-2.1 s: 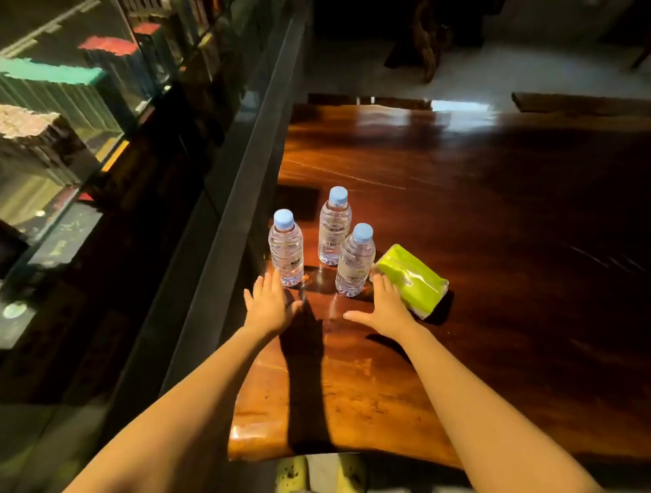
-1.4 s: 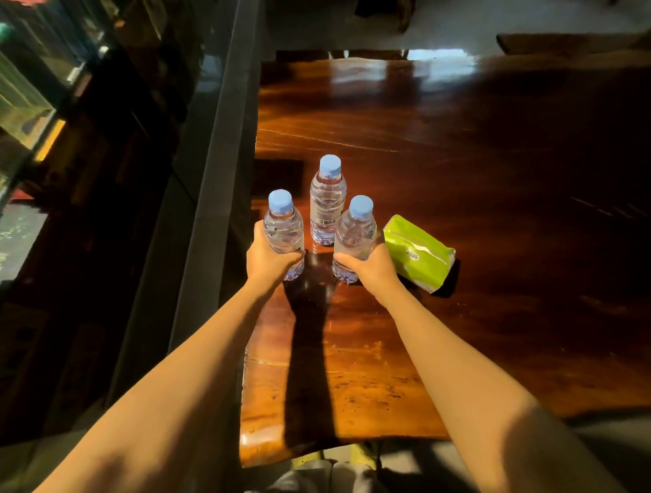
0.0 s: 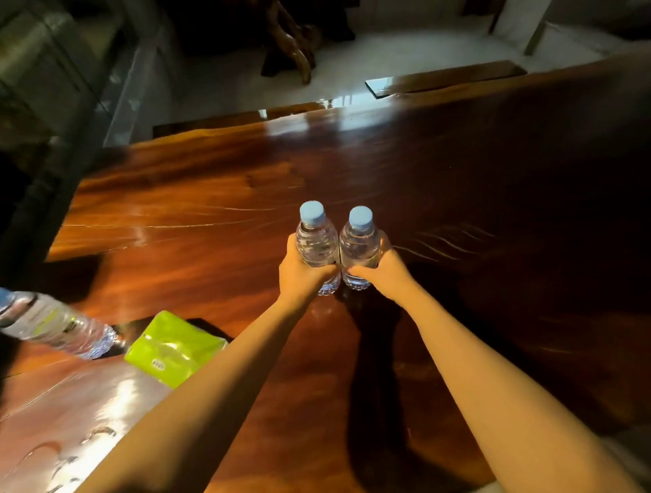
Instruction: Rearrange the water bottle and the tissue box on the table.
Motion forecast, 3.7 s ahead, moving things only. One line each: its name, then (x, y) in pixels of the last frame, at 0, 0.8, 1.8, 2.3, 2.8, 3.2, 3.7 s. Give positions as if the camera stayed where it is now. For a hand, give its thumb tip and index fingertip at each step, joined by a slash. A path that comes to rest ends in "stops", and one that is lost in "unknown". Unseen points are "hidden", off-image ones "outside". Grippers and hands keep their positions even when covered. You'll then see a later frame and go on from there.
clear water bottle with blue cap: (359, 247) (376, 228) stops
clear water bottle with blue cap: (56, 325) (56, 325) (56, 325) (56, 325) (56, 325) (51, 321) (84, 329)
green tissue pack: (175, 351) (175, 351) (175, 351) (175, 351) (175, 351) (168, 352) (202, 334)
left hand: (340, 268)/(315, 235) (349, 256)/(322, 230) (289, 297)/(269, 268) (160, 339)/(171, 324) (59, 368)/(41, 347) (68, 344)/(46, 301) (105, 345)/(88, 312)
right hand: (346, 273)/(361, 236) (359, 250)/(377, 228) (311, 295)/(353, 266) (189, 332)/(232, 298) (125, 389)/(171, 318) (160, 376)/(170, 316) (195, 358)/(206, 301)

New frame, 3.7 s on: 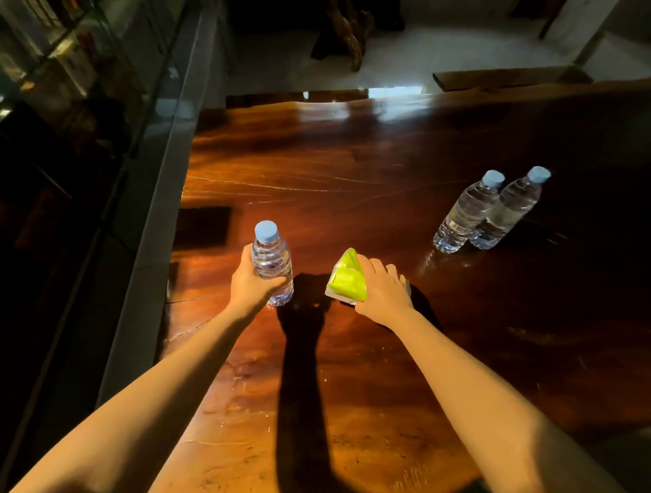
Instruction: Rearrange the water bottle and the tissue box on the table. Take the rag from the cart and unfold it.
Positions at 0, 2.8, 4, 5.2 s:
clear water bottle with blue cap: (273, 263) (502, 291) hidden hidden
left hand: (291, 279)/(270, 249) (267, 293)/(246, 269) unknown
right hand: (351, 303)/(360, 254) (412, 202)/(417, 200) unknown

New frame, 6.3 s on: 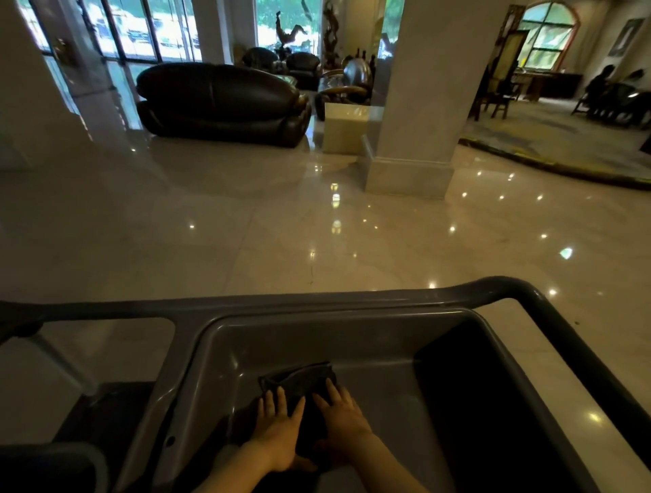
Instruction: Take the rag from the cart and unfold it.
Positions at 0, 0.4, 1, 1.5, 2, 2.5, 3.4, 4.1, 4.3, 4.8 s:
blue-gray rag: (303, 401) (303, 401) (338, 407) (385, 416) outside hidden hidden hidden hidden hidden

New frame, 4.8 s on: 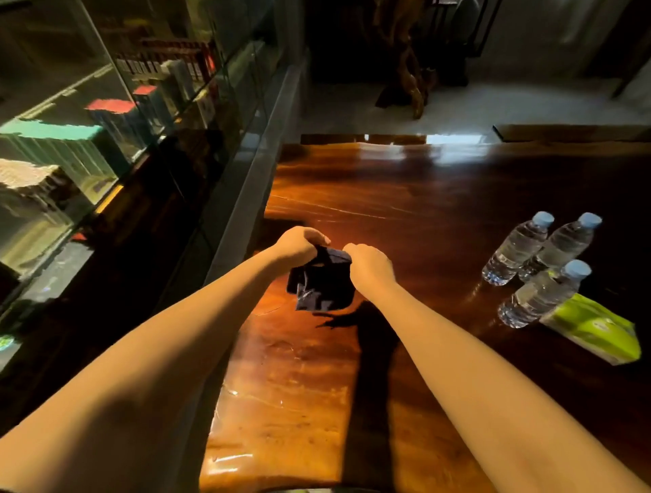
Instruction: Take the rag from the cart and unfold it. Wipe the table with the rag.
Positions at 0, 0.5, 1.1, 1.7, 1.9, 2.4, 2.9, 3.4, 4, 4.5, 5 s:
blue-gray rag: (322, 278) (308, 332) (307, 375) (307, 377) (302, 380) (295, 326) (293, 289) (333, 282) (378, 294) (398, 308) (401, 329)
left hand: (308, 255)/(326, 247) (287, 342)/(305, 340) (282, 410)/(297, 402) (271, 364)/(266, 338) (272, 364)/(266, 337) (263, 336)/(256, 315) (276, 333)/(265, 311) (276, 333)/(267, 313) (274, 333)/(266, 315) (278, 338)/(265, 317) (280, 337)/(264, 318)
right hand: (362, 259)/(350, 257) (334, 349)/(318, 334) (316, 416)/(307, 381) (274, 407)/(277, 369) (263, 416)/(273, 380) (269, 352)/(265, 323) (266, 299)/(271, 277) (307, 284)/(316, 266) (351, 291)/(362, 274) (369, 303)/(382, 286) (369, 324)/(384, 303)

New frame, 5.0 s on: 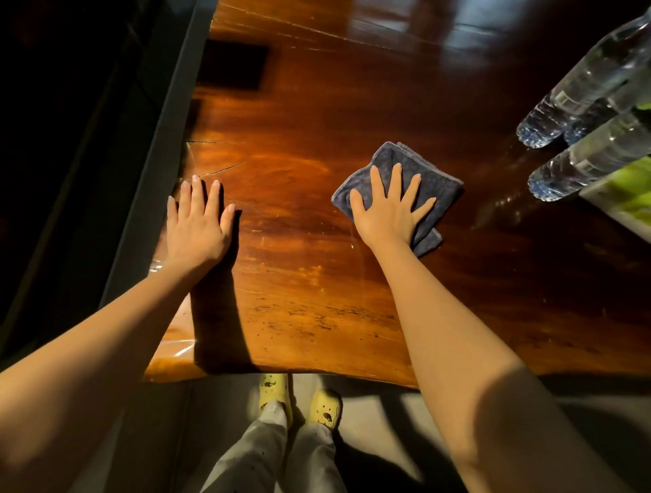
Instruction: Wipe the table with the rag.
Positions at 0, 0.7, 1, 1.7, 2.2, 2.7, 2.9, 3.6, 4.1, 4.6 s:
blue-gray rag: (398, 198) (351, 225) (316, 227) (283, 225) (246, 261) (268, 283) (296, 285) (408, 254) (440, 216) (445, 193)
left hand: (230, 202)/(210, 179) (226, 203)/(210, 179) (226, 204)/(212, 179) (216, 210)/(206, 182) (186, 260)/(175, 226) (204, 291)/(196, 254) (221, 293)/(202, 255) (349, 274)/(326, 239) (371, 260)/(345, 228) (371, 261)/(343, 228)
right hand: (355, 190)/(378, 164) (302, 209)/(335, 187) (267, 210)/(304, 188) (231, 211)/(263, 188) (197, 254)/(222, 223) (220, 285)/(241, 250) (246, 288)/(271, 253) (363, 253)/(383, 223) (398, 213)/(416, 187) (399, 189)/(419, 164)

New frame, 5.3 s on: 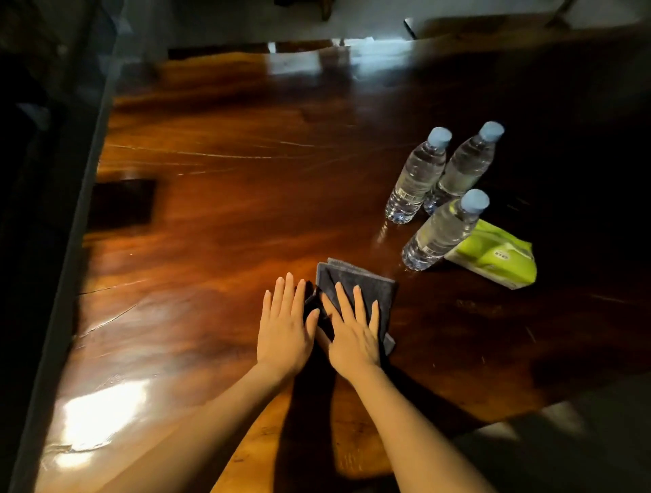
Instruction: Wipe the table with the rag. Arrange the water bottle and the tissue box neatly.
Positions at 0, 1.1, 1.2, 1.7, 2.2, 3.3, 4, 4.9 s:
clear water bottle with blue cap: (417, 178) (417, 178) (417, 178) (417, 178) (404, 181) (93, 285) (98, 295) (98, 295)
clear water bottle with blue cap: (444, 232) (444, 232) (444, 232) (444, 232) (436, 230) (148, 269) stops
blue-gray rag: (355, 305) (431, 340) (436, 340) (426, 344) stops
left hand: (315, 306)/(301, 276) (399, 362)/(383, 331) (401, 360)/(379, 333) (422, 216)/(390, 170) (428, 192)/(412, 158) (101, 295)/(61, 255) (140, 342)/(116, 336) (453, 228)/(429, 181)
right hand: (321, 328)/(326, 290) (403, 375)/(396, 338) (407, 367)/(402, 325) (427, 249)/(453, 226) (420, 240)/(439, 216) (129, 293)/(140, 247) (159, 302)/(186, 244) (465, 265)/(486, 214)

